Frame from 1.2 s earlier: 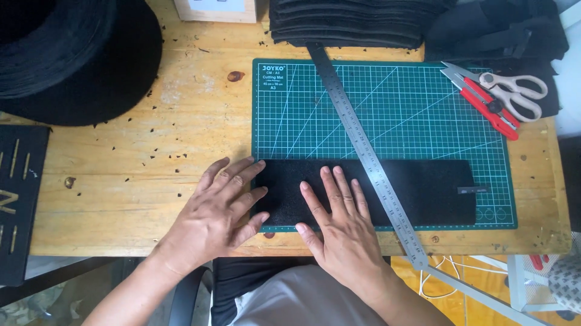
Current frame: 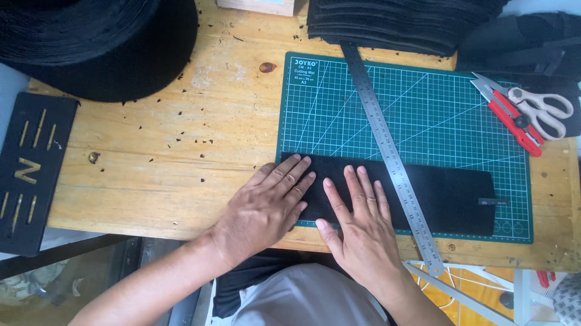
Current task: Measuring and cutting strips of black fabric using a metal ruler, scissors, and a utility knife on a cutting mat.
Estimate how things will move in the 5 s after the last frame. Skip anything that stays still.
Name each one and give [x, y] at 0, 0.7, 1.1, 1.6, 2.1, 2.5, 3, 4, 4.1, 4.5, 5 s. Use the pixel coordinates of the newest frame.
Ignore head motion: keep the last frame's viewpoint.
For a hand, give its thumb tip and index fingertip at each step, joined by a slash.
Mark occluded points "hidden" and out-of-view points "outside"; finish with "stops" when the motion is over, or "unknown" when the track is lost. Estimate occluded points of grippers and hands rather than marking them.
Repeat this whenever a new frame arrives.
left hand: [306, 207]/[314, 173] [287, 207]/[303, 170] [285, 207]/[304, 178] [270, 220]/[292, 206] [286, 214]/[288, 198] [285, 204]/[296, 178] [272, 191]/[289, 179] [325, 205]/[331, 181] [322, 206]/[335, 176] [320, 204]/[341, 179] [323, 204]/[343, 179]
right hand: [319, 223]/[325, 180] [323, 215]/[324, 179] [315, 216]/[323, 179] [315, 216]/[322, 178] [316, 216]/[323, 178] [317, 215]/[323, 179] [317, 215]/[324, 178] [322, 212]/[327, 179] [327, 212]/[328, 183] [351, 207]/[350, 178] [422, 215]/[426, 194]

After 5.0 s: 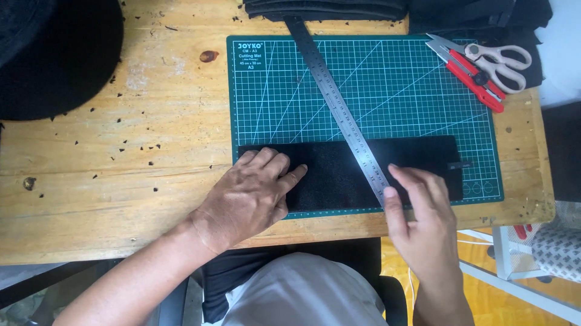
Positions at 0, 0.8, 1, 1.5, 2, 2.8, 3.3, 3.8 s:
left hand: [289, 196]/[306, 167] [287, 196]/[305, 166] [287, 197]/[306, 166] [288, 197]/[305, 166] [289, 196]/[305, 166] [288, 199]/[303, 166] [311, 185]/[292, 186] [346, 193]/[353, 165]
right hand: [387, 192]/[390, 170] [422, 170]/[452, 142] [422, 169]/[451, 142] [423, 169]/[452, 141] [433, 165]/[462, 139] [306, 224]/[319, 173] [305, 224]/[319, 172] [306, 225]/[324, 179]

